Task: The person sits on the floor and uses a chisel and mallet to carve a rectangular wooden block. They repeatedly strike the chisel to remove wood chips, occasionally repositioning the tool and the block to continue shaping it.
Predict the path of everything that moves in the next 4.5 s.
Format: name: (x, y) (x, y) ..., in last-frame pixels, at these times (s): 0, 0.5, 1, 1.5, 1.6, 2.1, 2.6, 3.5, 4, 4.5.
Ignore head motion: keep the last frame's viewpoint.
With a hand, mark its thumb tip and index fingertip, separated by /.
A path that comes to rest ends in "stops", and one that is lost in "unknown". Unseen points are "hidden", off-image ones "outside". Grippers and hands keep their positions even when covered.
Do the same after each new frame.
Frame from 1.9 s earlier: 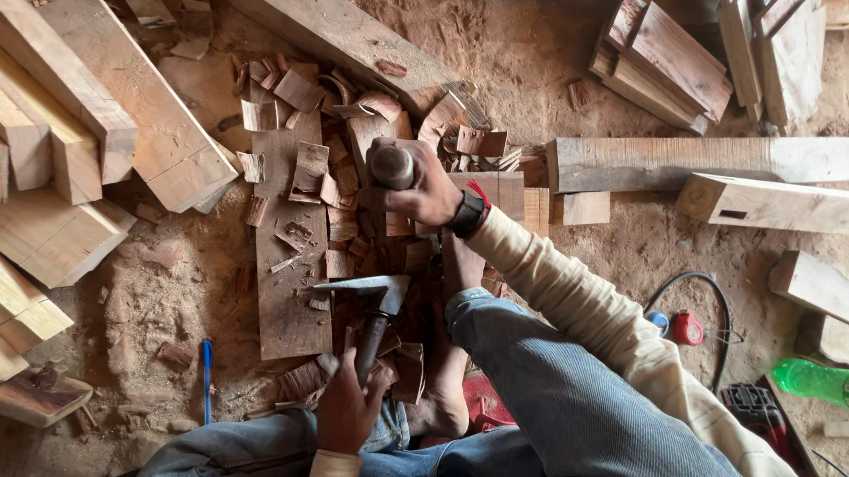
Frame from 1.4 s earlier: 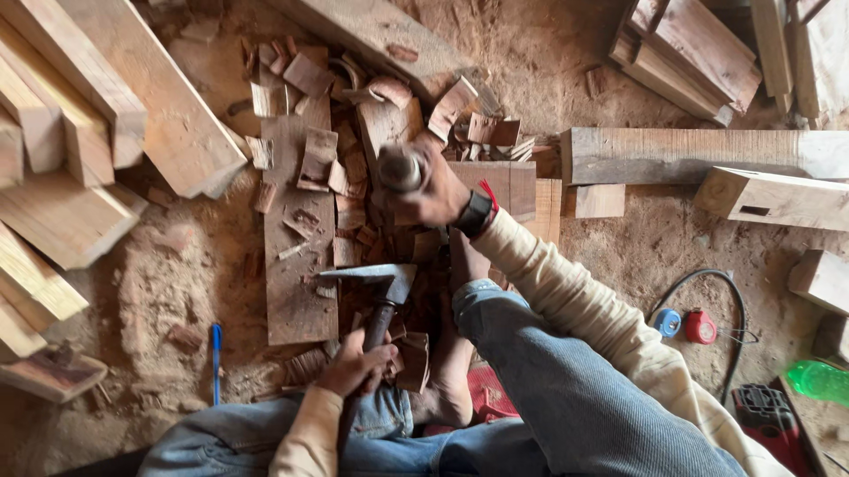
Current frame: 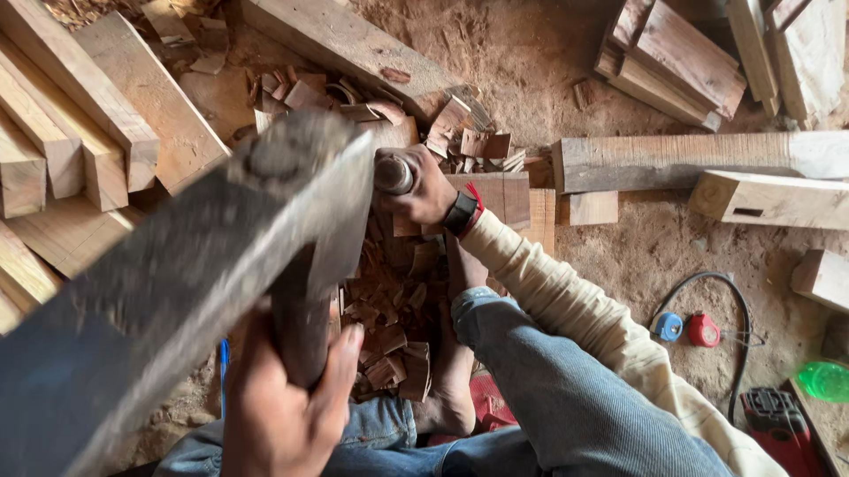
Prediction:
steel adze hammer with dark wooden handle: (259, 278) (325, 279) (313, 314) (318, 322) stops
chisel with round wooden handle: (393, 176) (455, 130) (379, 274) (384, 268) (404, 277) (405, 270) (408, 255) (413, 268) (412, 221) (414, 273)
left hand: (349, 333)/(316, 310) (345, 330)/(333, 311) (352, 337)/(334, 328) (390, 317)/(362, 290) (408, 320)/(390, 291) (410, 312)/(398, 286) (414, 308)/(400, 287) (423, 289)/(408, 263) (422, 266)/(410, 245) (417, 257)/(407, 235)
right hand: (388, 205)/(389, 152) (430, 131)/(440, 116) (433, 260)/(428, 281) (434, 238)/(431, 168) (448, 236)/(435, 164) (450, 223)/(437, 167) (451, 210)/(435, 160) (455, 220)/(434, 158) (458, 219)/(435, 177) (455, 225)/(428, 169)

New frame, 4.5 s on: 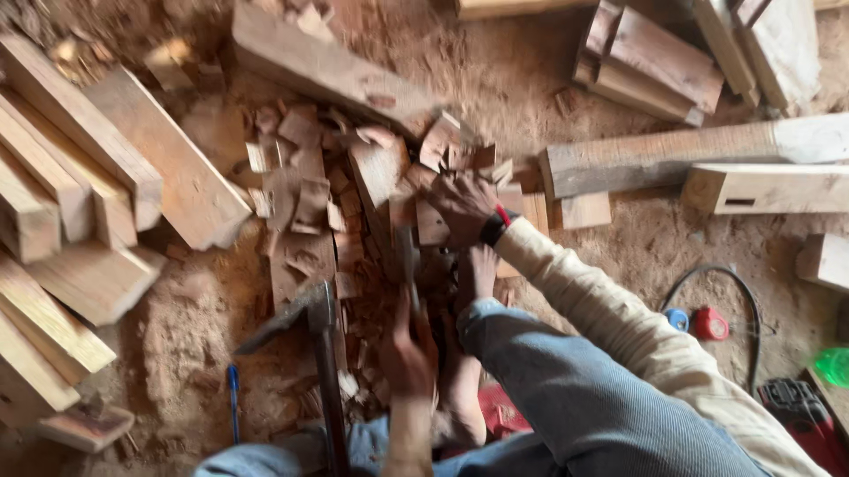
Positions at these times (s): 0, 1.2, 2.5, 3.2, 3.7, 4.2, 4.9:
chisel with round wooden handle: (410, 281) (361, 271) hidden (360, 246) (357, 246) (424, 280) (423, 184)
rectangular reddish wooden block with tenons: (456, 216) (438, 212) (462, 219) (459, 226) (452, 223) stops
left hand: (411, 265)/(401, 245) (383, 310)/(359, 292) (385, 231)/(394, 188) (399, 249)/(388, 212) (375, 294)/(352, 251) (354, 262)/(337, 227) (344, 371)/(339, 358)
right hand: (449, 233)/(419, 181) (421, 216)/(410, 179) (517, 230)/(518, 218) (516, 229)/(517, 217) (521, 240)/(526, 200) (449, 325)/(404, 294) (390, 188)/(403, 187)

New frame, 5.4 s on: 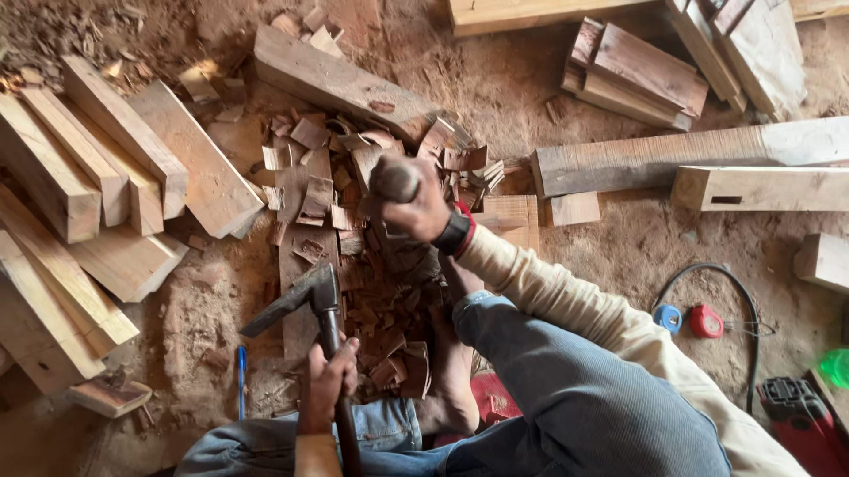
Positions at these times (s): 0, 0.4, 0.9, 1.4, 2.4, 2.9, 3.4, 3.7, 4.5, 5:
steel adze hammer with dark wooden handle: (328, 326) (272, 317) (106, 291) (313, 253) (208, 339) (211, 354) (224, 392) (235, 385) (284, 240) (337, 232)
chisel with round wooden handle: (394, 188) (388, 198) (382, 217) (387, 224) (388, 225) (392, 229) (410, 163) (393, 176) (388, 200) (386, 210)
left hand: (354, 336)/(345, 336) (375, 342)/(359, 336) (373, 326)/(359, 335) (379, 307)/(365, 312) (362, 289)/(339, 287) (361, 320)/(344, 340) (312, 320)/(287, 333) (322, 316)/(294, 321) (356, 286)/(334, 269) (374, 267)/(354, 257)
right hand: (380, 203)/(376, 176) (378, 223)/(379, 185) (377, 238)/(378, 183) (379, 239)/(373, 186) (385, 246)/(380, 213) (384, 256)/(373, 227) (374, 170)/(388, 165) (368, 193)/(374, 180) (374, 234)/(370, 192) (380, 243)/(382, 180)

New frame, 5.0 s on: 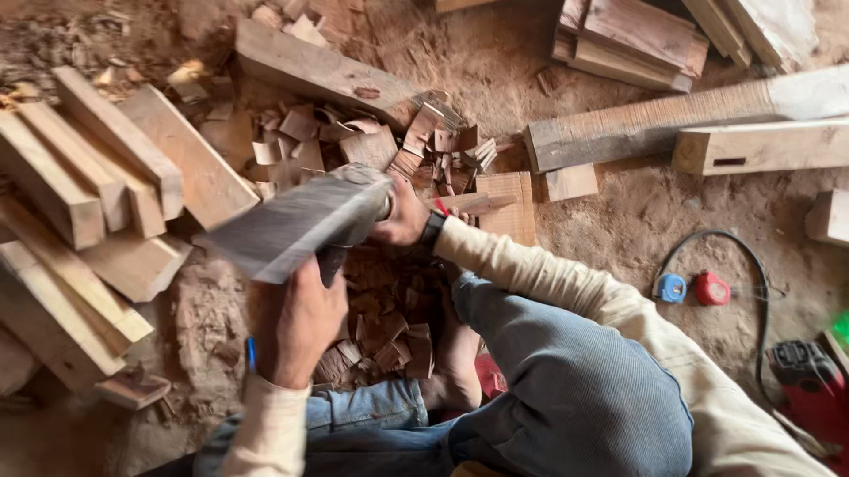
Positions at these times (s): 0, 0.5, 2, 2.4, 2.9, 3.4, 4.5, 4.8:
steel adze hammer with dark wooden handle: (316, 232) (126, 334) (308, 250) (218, 331) (222, 387) (252, 378) (272, 378) (269, 368)
chisel with round wooden handle: (371, 208) (370, 217) hidden (389, 224) (397, 305) (399, 293) (403, 288) (401, 266)
left hand: (347, 260)/(328, 253) (335, 263)/(322, 256) (364, 288)/(340, 268) (307, 269)/(298, 292) (307, 317)/(290, 337) (329, 302)/(319, 295) (348, 301)/(336, 282) (345, 293)/(331, 287)
right hand: (367, 240)/(363, 180) (367, 241)/(360, 191) (379, 242)/(371, 201) (381, 253)/(375, 215) (399, 329)/(380, 306) (390, 315)/(386, 293) (404, 311)/(389, 283) (378, 284)/(383, 273)

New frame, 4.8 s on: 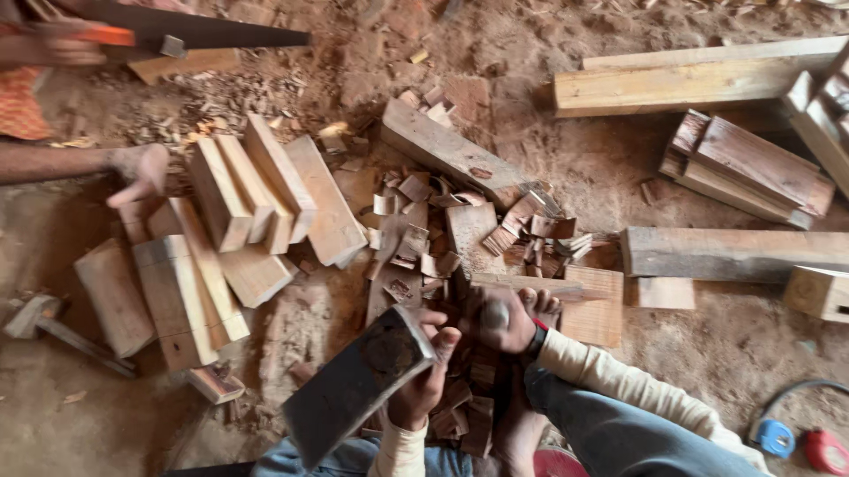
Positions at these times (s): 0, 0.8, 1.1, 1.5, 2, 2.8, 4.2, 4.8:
steel adze hammer with dark wooden handle: (369, 379) (349, 386) (348, 389) (347, 392) (342, 387) (350, 384) (433, 284) (410, 287)
chisel with round wooden handle: (492, 318) (489, 257) (496, 248) (497, 236) (477, 232) (470, 244) (485, 261) (479, 267)
left hand: (451, 329)/(437, 320) (427, 347)/(408, 340) (425, 347)/(408, 342) (422, 350)/(403, 341) (421, 351)/(405, 341) (399, 403)/(354, 325) (517, 305)/(470, 245) (502, 313)/(465, 260)
right hand: (467, 329)/(473, 321) (471, 269)/(473, 256) (469, 259)/(483, 250) (469, 243)/(479, 239) (452, 243)/(463, 236) (458, 265)/(458, 243) (460, 284)/(463, 243) (464, 293)/(462, 260)

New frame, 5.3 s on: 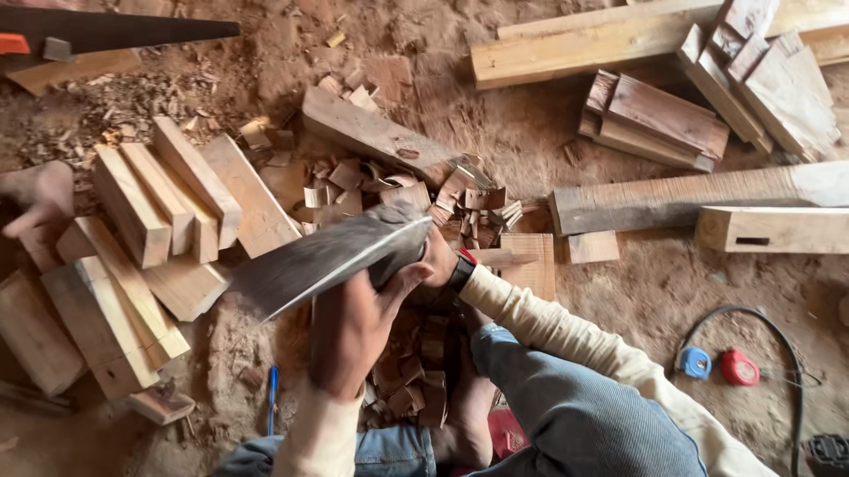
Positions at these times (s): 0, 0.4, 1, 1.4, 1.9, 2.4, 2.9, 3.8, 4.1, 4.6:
steel adze hammer with dark wooden handle: (352, 258) (362, 263) (373, 275) (322, 299) (243, 292) (254, 285) (328, 269) (287, 340) (276, 365) (283, 363)
chisel with round wooden handle: hidden hidden hidden hidden hidden hidden hidden (469, 200) (443, 222) (425, 238)
left hand: (418, 271)/(382, 230) (422, 270)/(388, 235) (439, 267)/(393, 233) (416, 278)/(375, 251) (415, 281)/(380, 244) (399, 284)/(381, 247) (400, 278)/(387, 250) (326, 325)/(314, 280) (337, 357)/(318, 321) (347, 364)/(341, 321)
right hand: (409, 278)/(399, 206) (409, 275)/(396, 210) (398, 266)/(391, 216) (404, 272)/(399, 215) (401, 267)/(406, 224) (412, 282)/(399, 218) (421, 275)/(401, 221) (452, 205)/(462, 199) (411, 233)/(425, 227) (405, 247)/(406, 244)

